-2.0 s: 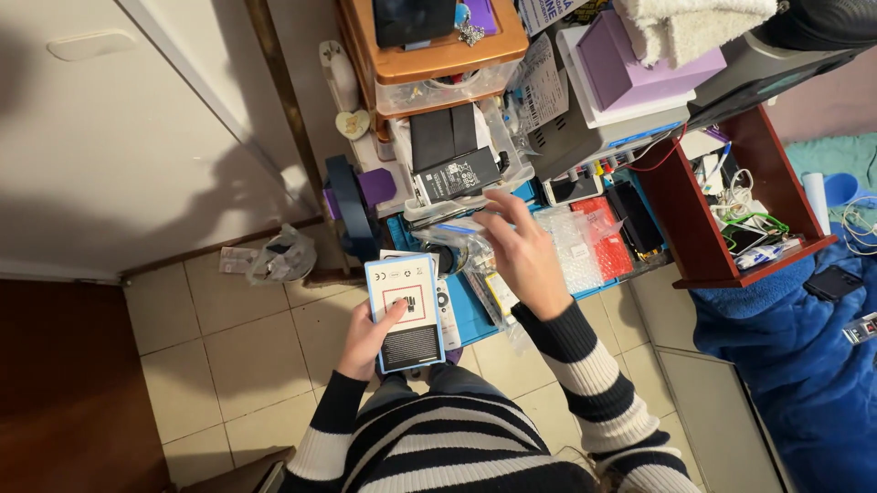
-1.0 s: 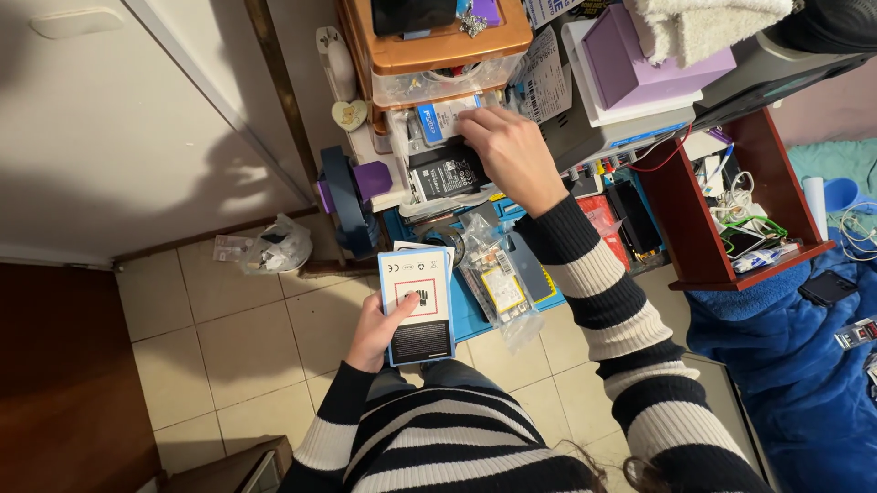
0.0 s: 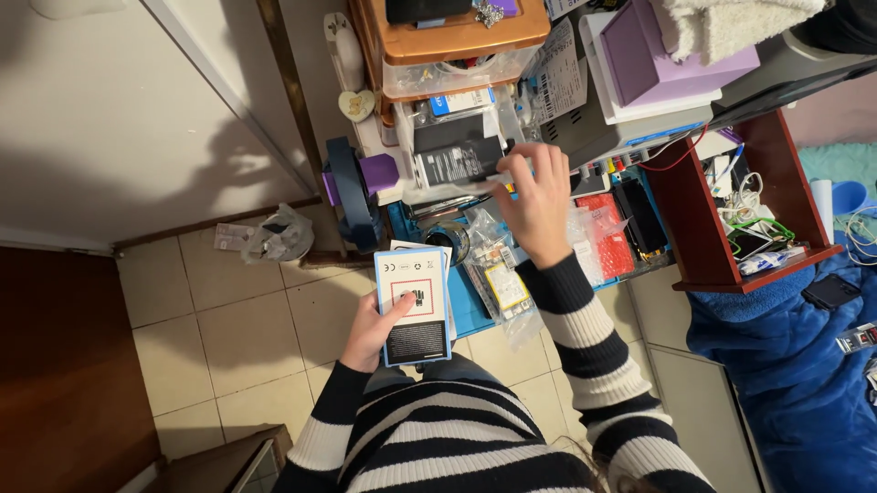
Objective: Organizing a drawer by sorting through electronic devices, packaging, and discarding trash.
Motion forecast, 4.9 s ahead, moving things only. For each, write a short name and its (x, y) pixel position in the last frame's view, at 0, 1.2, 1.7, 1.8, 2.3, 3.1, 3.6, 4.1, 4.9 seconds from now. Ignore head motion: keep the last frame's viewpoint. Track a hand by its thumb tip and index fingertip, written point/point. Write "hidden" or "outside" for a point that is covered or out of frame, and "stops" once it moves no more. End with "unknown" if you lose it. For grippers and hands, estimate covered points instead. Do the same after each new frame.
stack of blue and white packaging boxes: (412, 305) (410, 306) (410, 305) (411, 306) (411, 305) (412, 305) (412, 306) (404, 287) (463, 104)
clear plastic organizer drawer: (458, 151) (448, 132) (448, 124) (446, 122) (446, 115) (449, 111) (453, 119) (454, 119) hidden
left hand: (411, 296)/(416, 291) (407, 298)/(412, 293) (408, 300)/(413, 293) (409, 299)/(414, 293) (407, 298)/(414, 293) (409, 297)/(416, 294) (409, 298)/(416, 292) (402, 283)/(409, 272) (461, 103)/(459, 94)
right hand: (497, 184)/(504, 166) (460, 135)/(462, 130) (462, 130)/(456, 113) (460, 132)/(456, 106) (455, 129)/(454, 102) (441, 149)/(451, 90) (448, 147)/(457, 98) (465, 127)/(458, 105) (449, 129)/(449, 101)

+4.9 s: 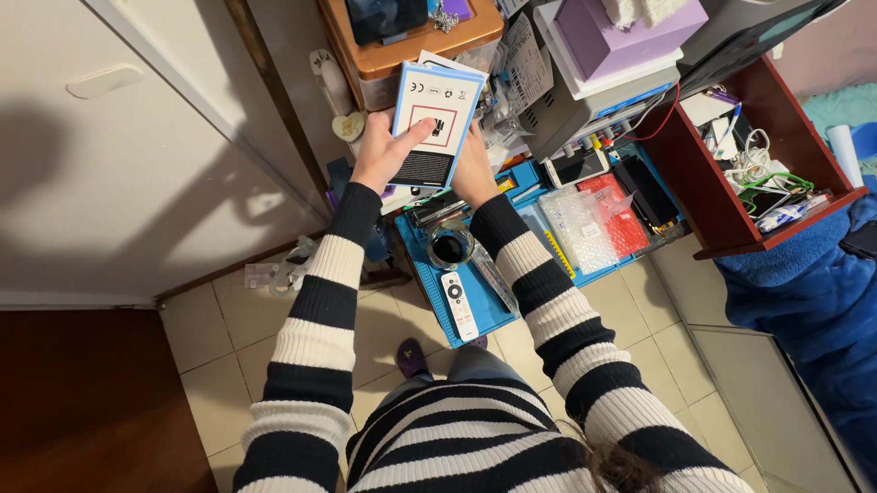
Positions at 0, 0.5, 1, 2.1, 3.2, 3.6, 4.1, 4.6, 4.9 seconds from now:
stack of blue and white packaging boxes: (433, 123) (431, 124) (424, 125) (390, 243) (300, 396) (280, 385) (177, 350) (157, 340) (252, 337)
left hand: (430, 122)/(428, 116) (427, 123)/(425, 121) (420, 124)/(423, 119) (351, 247)/(373, 244) (277, 406)/(303, 390) (260, 411)/(289, 406) (184, 384)/(197, 380) (165, 376)/(178, 375) (247, 380)/(250, 376)
right hand: (427, 149)/(423, 124) (426, 150)/(420, 128) (433, 151)/(432, 125) (409, 249)/(408, 219) (317, 385)/(314, 365) (297, 389)/(294, 378) (233, 345)/(230, 335) (222, 338)/(219, 330) (290, 344)/(288, 337)

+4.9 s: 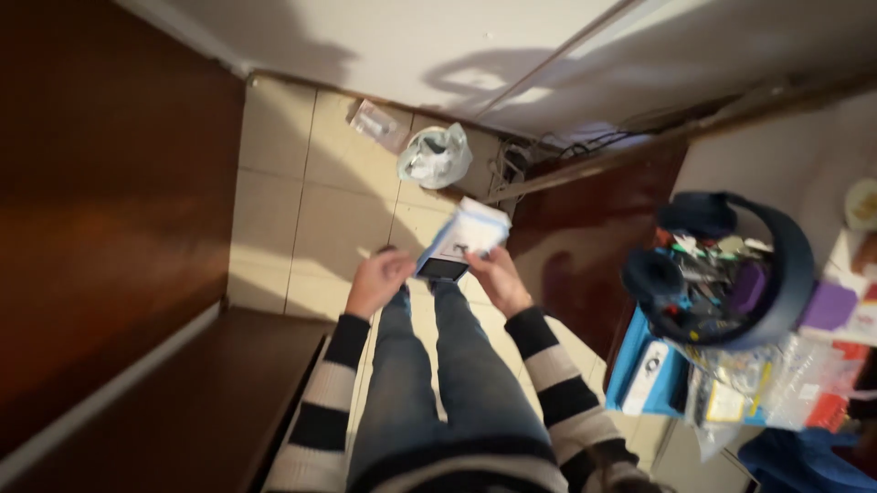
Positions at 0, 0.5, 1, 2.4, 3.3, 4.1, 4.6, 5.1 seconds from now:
stack of blue and white packaging boxes: (462, 241) (472, 180) (441, 174) (393, 198) stops
translucent plastic trash bag: (436, 156) (436, 156) (443, 155) (395, 197) stops
left hand: (414, 263)/(409, 254) (417, 192)/(397, 183) (413, 180)/(413, 180) (447, 222)/(450, 223) (625, 466)/(616, 465) outside outside outside
right hand: (468, 255)/(463, 241) (471, 185)/(478, 173) (446, 169)/(444, 170) (457, 212)/(463, 204) outside outside outside outside

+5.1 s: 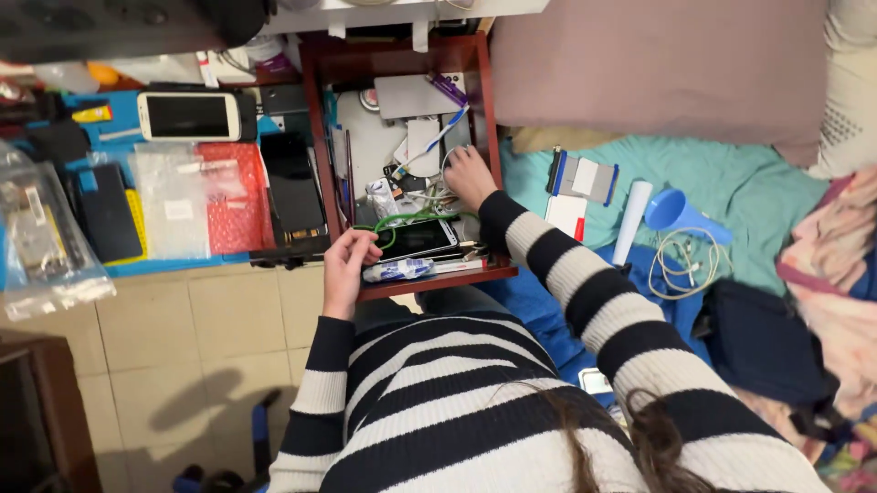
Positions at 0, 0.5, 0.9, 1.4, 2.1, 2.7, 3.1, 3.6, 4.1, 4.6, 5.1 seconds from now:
flat white cable: (449, 175) (466, 148) (475, 200) (434, 196) outside outside outside outside outside outside outside
green cable: (408, 223) (408, 223) (434, 186) (418, 179) (418, 179) (418, 179) (418, 179) (418, 179) (418, 179) hidden hidden
left hand: (366, 237)/(376, 238) (372, 222)/(381, 223) (428, 204)/(413, 184) (381, 233)/(376, 223) outside outside outside outside outside outside outside
right hand: (453, 179)/(458, 178) (462, 169)/(464, 156) (474, 140)/(487, 142) (440, 136)/(437, 149) outside outside outside outside outside outside outside

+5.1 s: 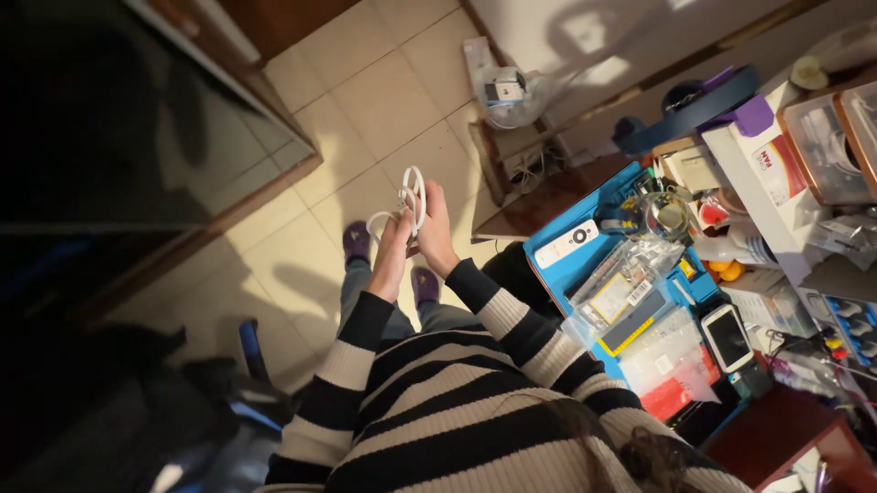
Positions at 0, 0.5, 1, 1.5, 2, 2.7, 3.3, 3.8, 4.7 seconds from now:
flat white cable: (410, 203) (463, 144) (494, 134) (558, 130) (554, 108) (526, 92) stops
translucent plastic trash bag: (511, 96) (511, 96) (511, 96) (511, 96) (511, 96) (532, 106) (526, 101) (519, 101) (521, 111)
left hand: (404, 213)/(415, 210) (465, 146)/(455, 146) (505, 130)/(497, 118) (492, 110)/(486, 104) (508, 109)/(508, 109) (502, 92)/(500, 100) (518, 96)/(515, 100) (510, 110)/(523, 103) (506, 104)/(521, 97)
right hand: (410, 195)/(409, 189) (470, 145)/(468, 140) (494, 142)/(495, 145) (557, 118)/(560, 120) (548, 101)/(552, 101) (517, 101)/(526, 93) (512, 106)/(521, 93) (544, 90)/(556, 87) (565, 103)/(566, 115)

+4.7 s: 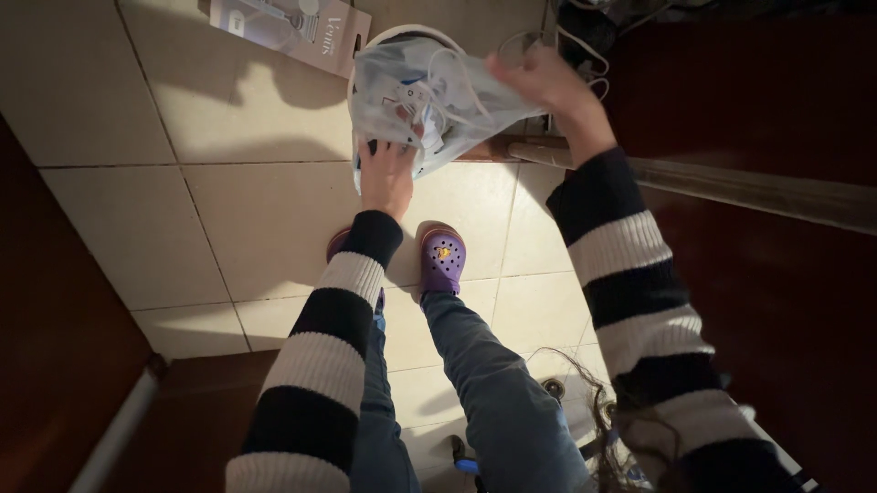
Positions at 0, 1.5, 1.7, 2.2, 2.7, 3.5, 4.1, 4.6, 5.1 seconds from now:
translucent plastic trash bag: (428, 104) (468, 81) (463, 88) (390, 205) (390, 205) (390, 205) hidden hidden hidden
left hand: (404, 163)/(416, 127) (394, 83)/(390, 83) (397, 89)/(382, 71) (406, 276)/(390, 256) outside outside outside outside outside
right hand: (505, 54)/(521, 63) (566, 80)/(558, 99) (544, 103)/(542, 104) (529, 261)/(533, 246) outside outside outside outside outside

